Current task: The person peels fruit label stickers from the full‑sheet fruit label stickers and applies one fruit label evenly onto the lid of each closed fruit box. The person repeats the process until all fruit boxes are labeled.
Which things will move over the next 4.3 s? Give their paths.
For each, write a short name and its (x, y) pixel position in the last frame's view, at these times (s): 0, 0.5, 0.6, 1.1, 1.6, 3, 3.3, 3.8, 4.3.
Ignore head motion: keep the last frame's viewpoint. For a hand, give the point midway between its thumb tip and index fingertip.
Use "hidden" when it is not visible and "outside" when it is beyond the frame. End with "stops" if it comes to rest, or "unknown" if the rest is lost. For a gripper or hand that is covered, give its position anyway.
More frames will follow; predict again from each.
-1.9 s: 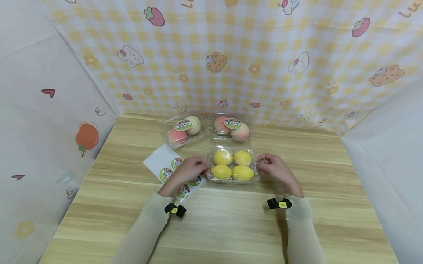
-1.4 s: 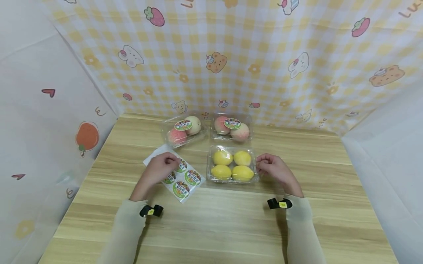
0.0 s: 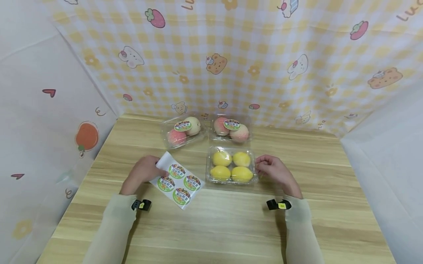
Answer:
white sheet of fruit label stickers: (176, 180) (186, 180) (187, 178) (191, 162) (208, 167) (227, 169) stops
oval green fruit label sticker: (177, 171) (189, 172) (191, 170) (201, 163) (218, 165) (243, 169) (243, 169) (241, 173) (237, 172)
left hand: (163, 173) (177, 168) (179, 166) (187, 154) (204, 159) (229, 164) (227, 162) stops
right hand: (254, 165) (255, 165) (255, 165) (255, 165) (258, 158) (241, 164) (240, 163) (241, 165) (240, 167)

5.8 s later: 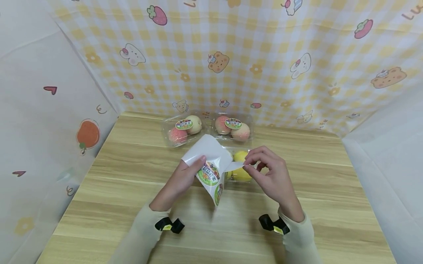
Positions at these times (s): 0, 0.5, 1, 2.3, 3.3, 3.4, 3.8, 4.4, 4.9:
white sheet of fruit label stickers: (210, 166) (202, 167) (184, 177) (178, 180) (176, 173) stops
oval green fruit label sticker: (234, 166) (236, 163) (239, 161) (242, 160) (241, 157) (242, 158) (239, 162) stops
left hand: (204, 157) (190, 157) (175, 164) (154, 176) (206, 160) (210, 160) (225, 159) (238, 165) (235, 160)
right hand: (243, 166) (246, 164) (248, 163) (249, 161) (250, 157) (249, 157) (244, 158) (241, 160) (239, 160)

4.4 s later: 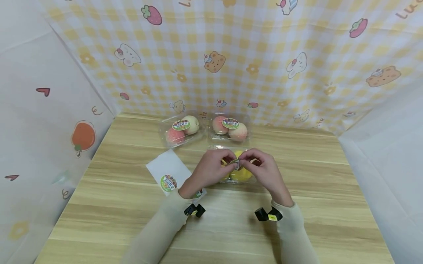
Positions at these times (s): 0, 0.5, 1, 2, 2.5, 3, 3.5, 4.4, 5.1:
left hand: (235, 165) (232, 161) (229, 160) (225, 158) (224, 159) stops

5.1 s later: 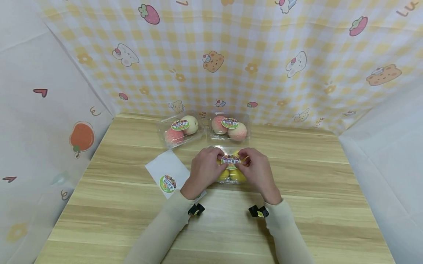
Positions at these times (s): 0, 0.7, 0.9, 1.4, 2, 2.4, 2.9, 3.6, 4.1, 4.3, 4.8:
clear plastic box of lemons: (229, 166) (229, 166) (229, 166) (229, 166) (229, 166) (229, 166) (229, 166) (231, 166) (235, 166) (238, 166) (243, 166)
oval green fruit label sticker: (231, 161) (230, 162) (230, 164) (230, 163) (230, 162) (230, 162) (230, 162) (231, 162) (235, 162) (238, 163) (244, 163)
left hand: (224, 162) (225, 163) (225, 162) (223, 161) (209, 155) (206, 156) (202, 165) (203, 167) (208, 168) (210, 169) (215, 171)
right hand: (235, 160) (234, 162) (232, 162) (232, 161) (250, 160) (255, 162) (254, 167) (255, 171) (260, 170) (262, 170) (266, 169)

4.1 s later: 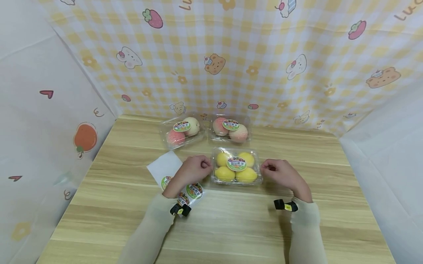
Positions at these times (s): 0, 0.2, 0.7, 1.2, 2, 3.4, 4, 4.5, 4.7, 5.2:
clear plastic box of lemons: (236, 166) (239, 167) (243, 167) (250, 167) (260, 167) (275, 164) (277, 160) (278, 158) (278, 156) (278, 152)
oval green fruit label sticker: (236, 164) (239, 164) (245, 164) (250, 164) (262, 163) (276, 160) (279, 157) (280, 154) (280, 152) (280, 148)
left hand: (209, 169) (211, 170) (216, 172) (225, 173) (240, 179) (254, 176) (258, 169) (258, 163) (258, 161) (259, 157)
right hand: (261, 171) (262, 171) (267, 170) (273, 169) (285, 169) (300, 165) (301, 164) (302, 162) stops

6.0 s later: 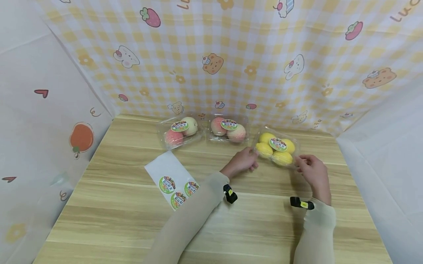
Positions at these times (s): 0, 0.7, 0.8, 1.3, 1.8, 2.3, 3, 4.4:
left hand: (254, 150) (254, 149) (254, 149) (254, 150) (258, 160) (257, 166) (228, 163) (159, 156)
right hand: (296, 157) (296, 157) (295, 157) (296, 157) (296, 157) (296, 156) (302, 153) (226, 169)

